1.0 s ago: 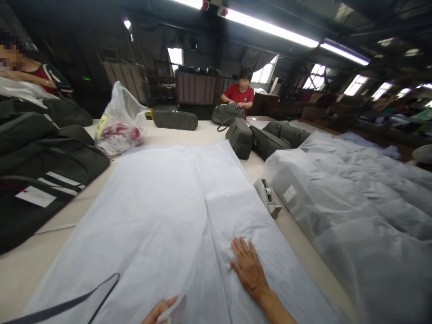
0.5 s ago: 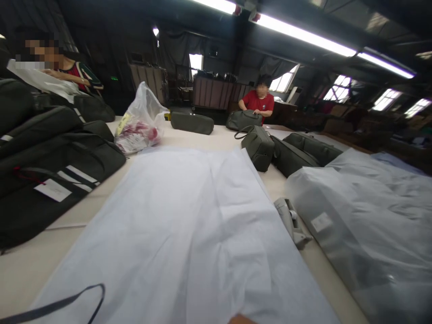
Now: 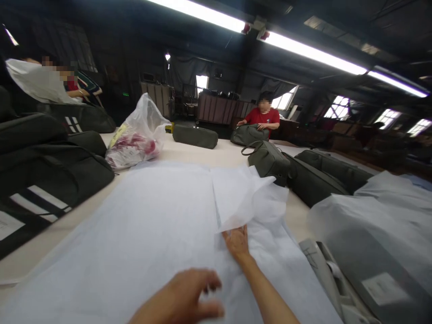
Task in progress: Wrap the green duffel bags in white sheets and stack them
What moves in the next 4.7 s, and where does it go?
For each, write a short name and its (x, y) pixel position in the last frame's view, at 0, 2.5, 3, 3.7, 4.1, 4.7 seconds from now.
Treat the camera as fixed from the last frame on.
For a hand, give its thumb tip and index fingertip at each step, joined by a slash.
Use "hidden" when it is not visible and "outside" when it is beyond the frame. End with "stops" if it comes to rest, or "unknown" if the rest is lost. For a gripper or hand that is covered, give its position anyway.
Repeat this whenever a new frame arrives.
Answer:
white wrapping sheet: (132, 243) hidden (124, 226) (124, 225) (126, 224) (127, 222)
white wrapping sheet: (257, 229) (244, 219) (244, 219) (243, 221) (247, 223) (247, 223)
right hand: (224, 230)/(228, 221) (200, 184)/(195, 182) (211, 172)/(212, 176) (212, 170)/(213, 170) (199, 183)/(203, 177) (205, 191)/(209, 187)

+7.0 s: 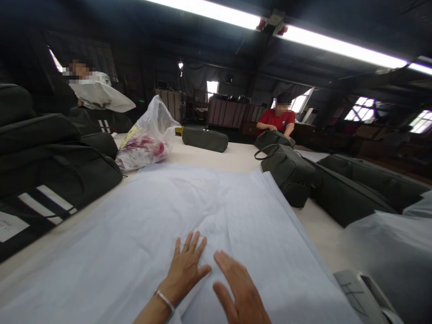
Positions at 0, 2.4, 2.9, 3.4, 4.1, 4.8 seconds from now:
piece of clear tape: hidden outside outside (349, 312) (203, 187) (211, 195)
right hand: (217, 292)/(210, 262) outside unknown

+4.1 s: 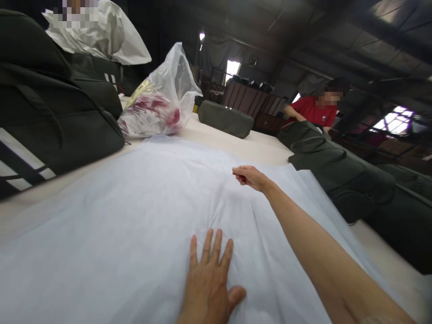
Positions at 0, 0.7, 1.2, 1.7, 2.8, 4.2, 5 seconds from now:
piece of clear tape: (234, 173) (237, 184) (237, 187) (237, 187) hidden hidden hidden
left hand: (237, 286)/(233, 242) (243, 286)/(232, 240) (240, 282)/(232, 240) (232, 278)/(231, 240) unknown
right hand: (231, 170)/(234, 176) (241, 171)/(246, 178) (239, 167)/(241, 166) (244, 193)/(244, 182) unknown

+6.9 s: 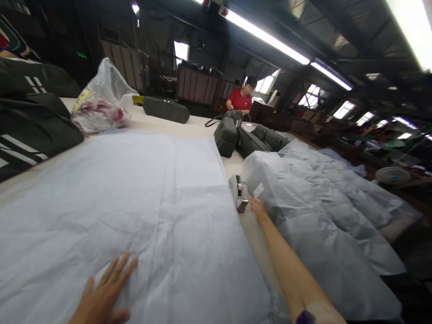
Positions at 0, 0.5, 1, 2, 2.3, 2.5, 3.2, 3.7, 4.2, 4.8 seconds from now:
white wrapping sheet: (91, 216) (91, 216) (91, 216) (91, 216) (91, 216) (91, 216) (91, 216) (91, 216) (91, 216) (74, 251)
piece of clear tape: hidden (247, 203) (221, 210) (163, 205) hidden hidden hidden hidden hidden hidden
left hand: (113, 311)/(134, 263) outside/(134, 263) outside/(135, 264) (136, 321)/(138, 264) (138, 323)/(138, 266) (141, 314)/(140, 257) (142, 262)/(146, 228) outside/(131, 289) outside outside

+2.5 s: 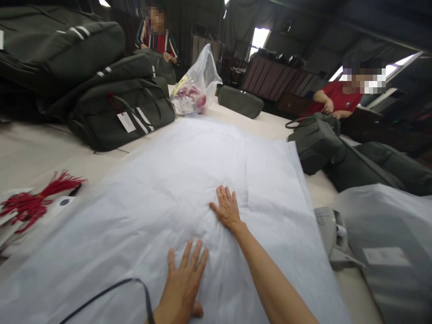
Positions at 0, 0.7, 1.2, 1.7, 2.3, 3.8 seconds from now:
white wrapping sheet: (159, 207) (159, 207) (159, 207) (159, 207) (168, 205) (157, 214)
left hand: (204, 323)/(206, 254) (209, 262)/(215, 225) outside/(203, 292) outside outside outside
right hand: (210, 204)/(217, 190) (221, 185)/(225, 171) outside/(211, 298) outside/(208, 295) outside/(204, 300) outside/(196, 321)

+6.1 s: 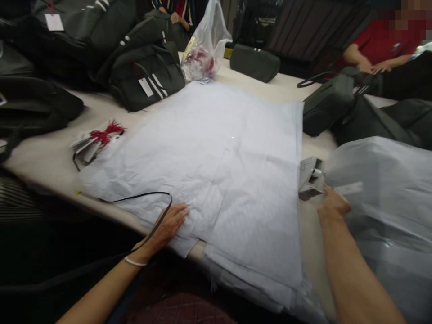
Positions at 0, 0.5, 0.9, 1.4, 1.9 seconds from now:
white wrapping sheet: (172, 153) (172, 153) (167, 159) (157, 161) (157, 161)
piece of clear tape: (322, 188) (305, 207) (277, 193) (267, 195) (188, 225)
left hand: (179, 222)/(186, 215) (176, 233)/(179, 232) (164, 209)/(163, 212) (169, 230)/(174, 231) (182, 235)/(184, 237)
right hand: (315, 186)/(319, 189) (305, 201)/(310, 203) (282, 192)/(284, 192) (265, 200)/(267, 199) (189, 222)/(191, 227)

